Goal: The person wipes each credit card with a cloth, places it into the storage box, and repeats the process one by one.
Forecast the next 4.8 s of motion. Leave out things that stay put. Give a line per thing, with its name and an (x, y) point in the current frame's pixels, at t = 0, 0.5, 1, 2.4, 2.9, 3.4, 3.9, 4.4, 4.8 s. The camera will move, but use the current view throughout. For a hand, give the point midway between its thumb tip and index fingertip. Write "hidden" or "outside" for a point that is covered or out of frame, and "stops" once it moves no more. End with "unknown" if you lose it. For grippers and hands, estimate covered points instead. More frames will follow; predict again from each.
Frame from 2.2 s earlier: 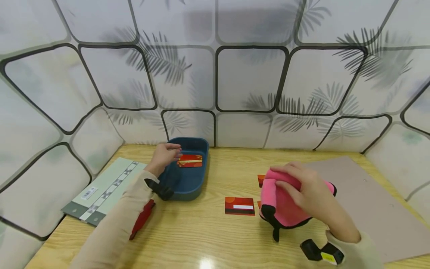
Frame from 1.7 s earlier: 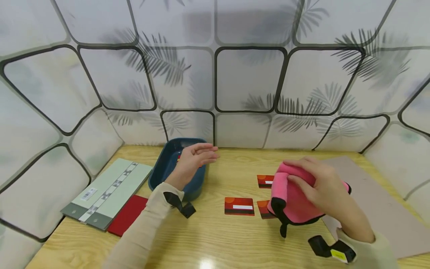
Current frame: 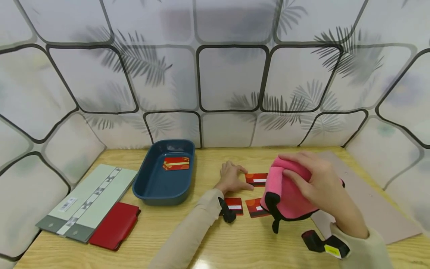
pink cloth with black trim: (291, 193) (289, 194) (285, 197) (257, 211) (258, 213) (268, 205) (263, 209) (253, 215) (261, 209)
red credit card: (257, 179) (256, 174) (245, 164) (225, 189) (226, 190) (225, 194) (226, 195) (215, 196) (216, 202)
left hand: (251, 181) (248, 174) (235, 159) (235, 187) (235, 189) (227, 190) (232, 190) (231, 192) (225, 194)
right hand: (279, 166) (276, 167) (268, 171) (242, 185) (242, 188) (252, 178) (246, 183) (237, 190) (247, 183)

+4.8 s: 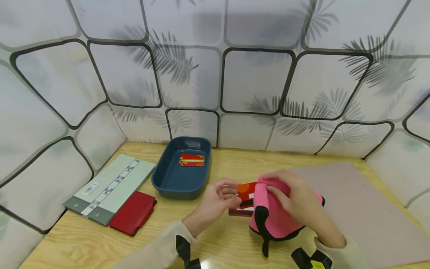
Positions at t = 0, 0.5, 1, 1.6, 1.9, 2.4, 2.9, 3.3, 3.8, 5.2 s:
pink cloth with black trim: (277, 211) (271, 214) (267, 216) (279, 208) (283, 206) (280, 210) (275, 214) (284, 209) (291, 204) (288, 206)
left hand: (241, 192) (245, 191) (247, 192) (241, 191) (242, 189) (245, 189) (248, 191) (241, 193) (233, 186) (236, 194)
right hand: (264, 184) (256, 186) (253, 189) (265, 181) (269, 179) (262, 184) (256, 191) (265, 186) (276, 180) (272, 181)

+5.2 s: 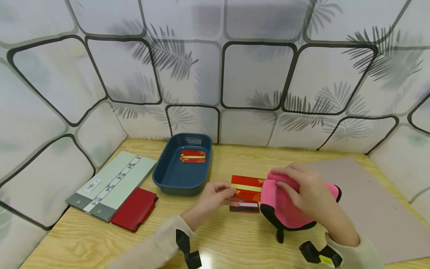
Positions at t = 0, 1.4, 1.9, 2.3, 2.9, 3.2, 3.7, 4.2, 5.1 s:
pink cloth with black trim: (289, 203) (276, 209) (288, 213) (279, 216) (272, 215) (271, 214) (291, 205) (287, 207) (276, 214)
left hand: (237, 191) (241, 184) (236, 184) (243, 188) (246, 187) (246, 187) (242, 185) (235, 179) (250, 184)
right hand: (273, 178) (263, 185) (270, 185) (264, 190) (257, 190) (256, 190) (275, 179) (286, 177) (264, 185)

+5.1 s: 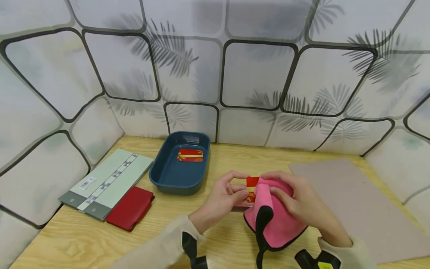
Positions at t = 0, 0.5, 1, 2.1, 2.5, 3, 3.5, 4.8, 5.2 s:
pink cloth with black trim: (275, 214) (274, 222) (289, 216) (283, 215) (286, 213) (284, 215) (286, 217) (290, 215) (290, 214)
red credit card: (252, 188) (251, 186) (254, 195) (248, 191) (243, 186) (208, 158) (186, 150) hidden (193, 154)
left hand: (249, 184) (252, 187) (246, 187) (241, 186) (230, 179) (195, 150) (175, 146) (200, 150) (232, 178)

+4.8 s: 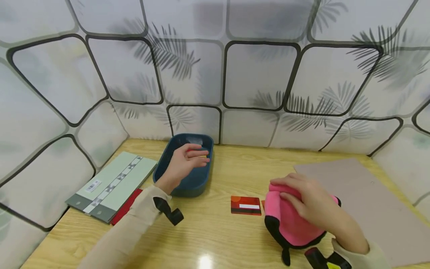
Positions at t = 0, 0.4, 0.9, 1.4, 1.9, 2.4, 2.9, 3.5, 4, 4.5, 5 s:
pink cloth with black trim: (294, 217) (295, 216) (293, 216) (295, 217) (293, 217) (292, 217) (289, 217) (290, 215) (284, 214) (275, 217) (274, 221)
red credit card: (246, 205) (246, 205) (246, 205) (246, 205) (248, 206) (248, 211) (246, 203) (256, 187) stops
left hand: (203, 152) (235, 179) (240, 202) (240, 203) (240, 204) (239, 210) (238, 199) (247, 182) (251, 188) (250, 187) (256, 189)
right hand: (274, 190) (275, 188) (274, 189) (275, 189) (273, 190) (273, 190) (271, 190) (273, 186) (268, 184) (260, 187) (259, 193)

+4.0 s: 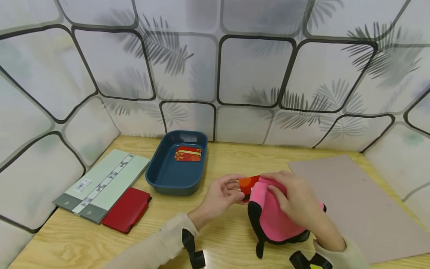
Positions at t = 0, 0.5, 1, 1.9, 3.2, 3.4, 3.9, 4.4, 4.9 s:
pink cloth with black trim: (278, 212) (270, 215) (268, 220) (288, 210) (279, 220) (285, 218) (285, 214) (274, 223) (274, 229)
red credit card: (250, 187) (247, 184) (251, 184) (254, 191) (250, 192) (251, 194) (251, 193) (250, 191) (247, 197)
left hand: (246, 186) (244, 185) (250, 187) (249, 190) (250, 189) (248, 189) (242, 189) (249, 189) (247, 197)
right hand: (263, 182) (254, 185) (253, 191) (273, 180) (259, 194) (265, 190) (266, 188) (253, 197) (253, 203)

